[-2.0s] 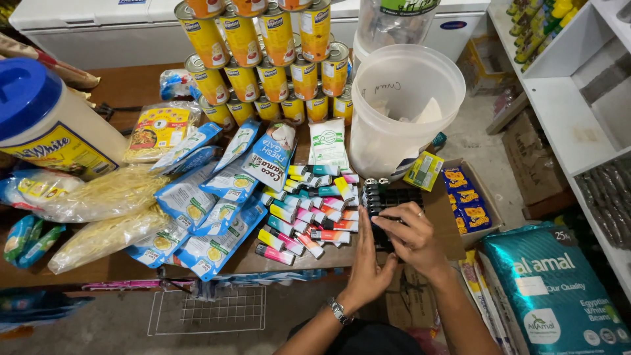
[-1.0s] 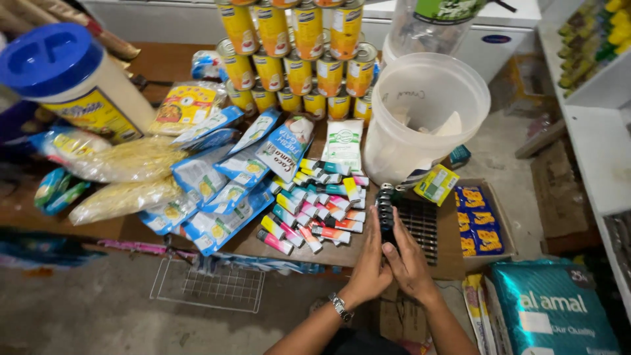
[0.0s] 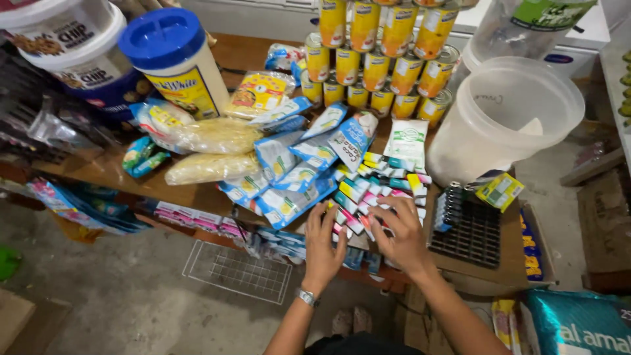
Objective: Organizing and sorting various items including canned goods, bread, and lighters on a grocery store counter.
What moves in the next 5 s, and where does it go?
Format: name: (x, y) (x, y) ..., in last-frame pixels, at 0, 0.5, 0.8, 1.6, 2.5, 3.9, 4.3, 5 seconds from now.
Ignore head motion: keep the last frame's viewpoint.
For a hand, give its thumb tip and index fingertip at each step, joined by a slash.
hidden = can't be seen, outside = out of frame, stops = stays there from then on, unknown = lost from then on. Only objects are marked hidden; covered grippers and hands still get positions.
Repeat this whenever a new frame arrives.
blue pouch with white back label: (296, 200) (296, 200) (296, 200) (296, 200) (296, 200) (305, 192) (296, 178) (292, 190)
blue lighter with black top: hidden hidden (361, 184) (437, 237) (441, 231) stops
left hand: (342, 229)/(334, 207) (341, 231)/(332, 208) (341, 229)/(329, 208) (439, 244)/(441, 234) (436, 250)/(447, 220) (300, 199)/(308, 184) (289, 182)/(289, 177) (292, 205)/(283, 194)
right hand: (373, 220)/(372, 208) (331, 187)/(330, 175) (362, 192)/(363, 180) (450, 247)/(461, 225) (455, 234)/(465, 223) (380, 235)/(383, 230) (313, 227)/(310, 212) (327, 219)/(328, 214)

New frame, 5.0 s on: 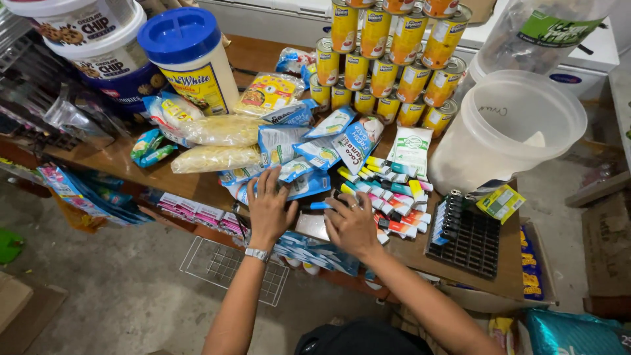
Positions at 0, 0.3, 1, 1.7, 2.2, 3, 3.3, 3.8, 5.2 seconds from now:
Coco Mama coconut cream pouch: (356, 144) (356, 144) (356, 144) (356, 144) (356, 144) (356, 144) (364, 140) (350, 137) (346, 128)
blue lighter with black top: (317, 206) (326, 201) (390, 202) (459, 241) (448, 241) hidden hidden hidden hidden
left hand: (294, 201)/(287, 189) (305, 212)/(299, 193) (386, 208)/(385, 202) (452, 245)/(459, 233) (443, 245)/(447, 232) (396, 185)/(398, 169) (355, 173)/(371, 148) (342, 125)/(343, 127) (324, 121)/(328, 118)
right hand: (327, 217)/(328, 212) (334, 213)/(334, 208) (396, 221)/(404, 205) (462, 249)/(470, 233) (457, 249)/(461, 233) (444, 242)/(451, 230) (403, 242)/(406, 235) (384, 223)/(386, 215) (355, 161)/(361, 155)

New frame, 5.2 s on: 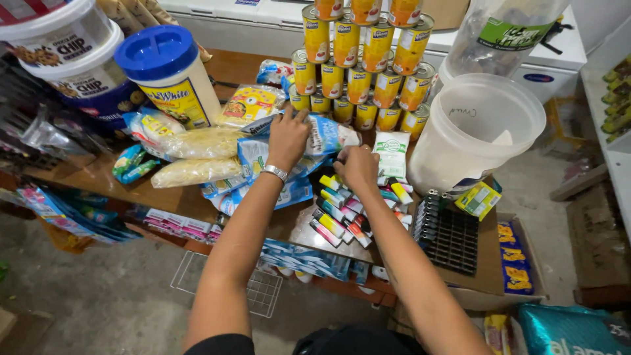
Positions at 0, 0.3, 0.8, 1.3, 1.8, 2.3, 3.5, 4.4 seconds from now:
Coco Mama coconut cream pouch: (328, 136) (346, 157) (337, 157) stops
blue lighter with black top: (340, 160) (363, 162) (436, 212) (450, 249) (432, 243) (431, 247) (431, 247) (446, 255)
left hand: (305, 131)/(309, 128) (329, 145)/(334, 135) (429, 227)/(431, 209) (434, 244)/(441, 234) (417, 269)/(418, 231) (430, 274)/(411, 228) (429, 230)/(423, 203) (447, 249)/(430, 213)
right hand: (338, 168)/(344, 162) (370, 163)/(374, 154) (450, 220)/(453, 196) (454, 253)/(468, 244) (437, 253)/(447, 248) (434, 256)/(445, 245) (448, 245)/(447, 213) (439, 264)/(446, 247)

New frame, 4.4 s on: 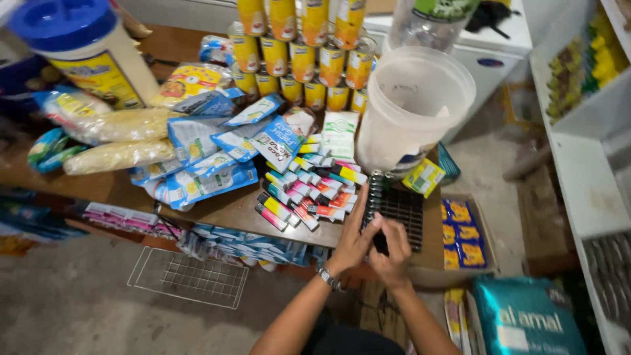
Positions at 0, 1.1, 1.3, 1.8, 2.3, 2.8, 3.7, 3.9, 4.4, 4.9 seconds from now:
blue lighter with black top: (377, 225) (400, 210) (406, 191) (395, 186) stops
left hand: (377, 220)/(364, 186) (367, 211)/(367, 186) (376, 198)/(381, 172) (371, 192)/(379, 165) (369, 204)/(373, 171) unknown
right hand: (374, 236)/(379, 218) (404, 208)/(408, 194) (411, 192)/(420, 181) (395, 192)/(403, 180) (398, 190)/(403, 178) (395, 192)/(396, 181) (389, 194)/(395, 180) (393, 198)/(394, 192) (376, 228)/(379, 216) (390, 217)/(394, 206)

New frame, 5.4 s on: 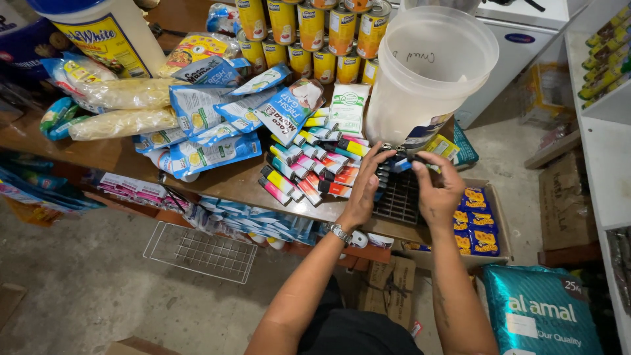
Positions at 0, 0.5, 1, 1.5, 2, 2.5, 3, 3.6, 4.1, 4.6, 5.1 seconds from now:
blue lighter with black top: hidden hidden hidden (381, 187) (423, 165) (410, 160) (411, 159) stops
blue lighter with black top: hidden hidden hidden hidden hidden hidden hidden hidden (384, 182) (388, 178) (429, 167)
right hand: (418, 163)/(423, 154) (402, 167)/(403, 156) (393, 189)/(396, 177) (379, 193)/(384, 182) (441, 162)/(445, 151) (421, 159)/(425, 151) (418, 161)/(421, 152) (419, 167)/(424, 156) (379, 193)/(382, 180) (390, 185)/(393, 173) (444, 164)/(450, 158)

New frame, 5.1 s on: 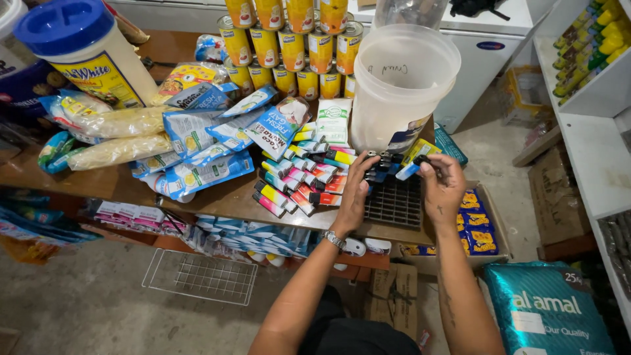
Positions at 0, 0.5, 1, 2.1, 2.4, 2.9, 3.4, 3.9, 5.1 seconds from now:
blue lighter with black top: (411, 168) (397, 168) (394, 167) (395, 163) hidden hidden hidden hidden hidden
blue lighter with black top: hidden hidden hidden (369, 179) (376, 181) (399, 174) (393, 173) (393, 173) hidden
right hand: (424, 164)/(430, 158) (407, 168)/(406, 159) (399, 171)/(400, 160) (368, 186)/(373, 177) (381, 178)/(386, 172) (406, 170)/(404, 162) (401, 171)/(400, 161) (400, 171)/(400, 164) (371, 182)/(374, 174)

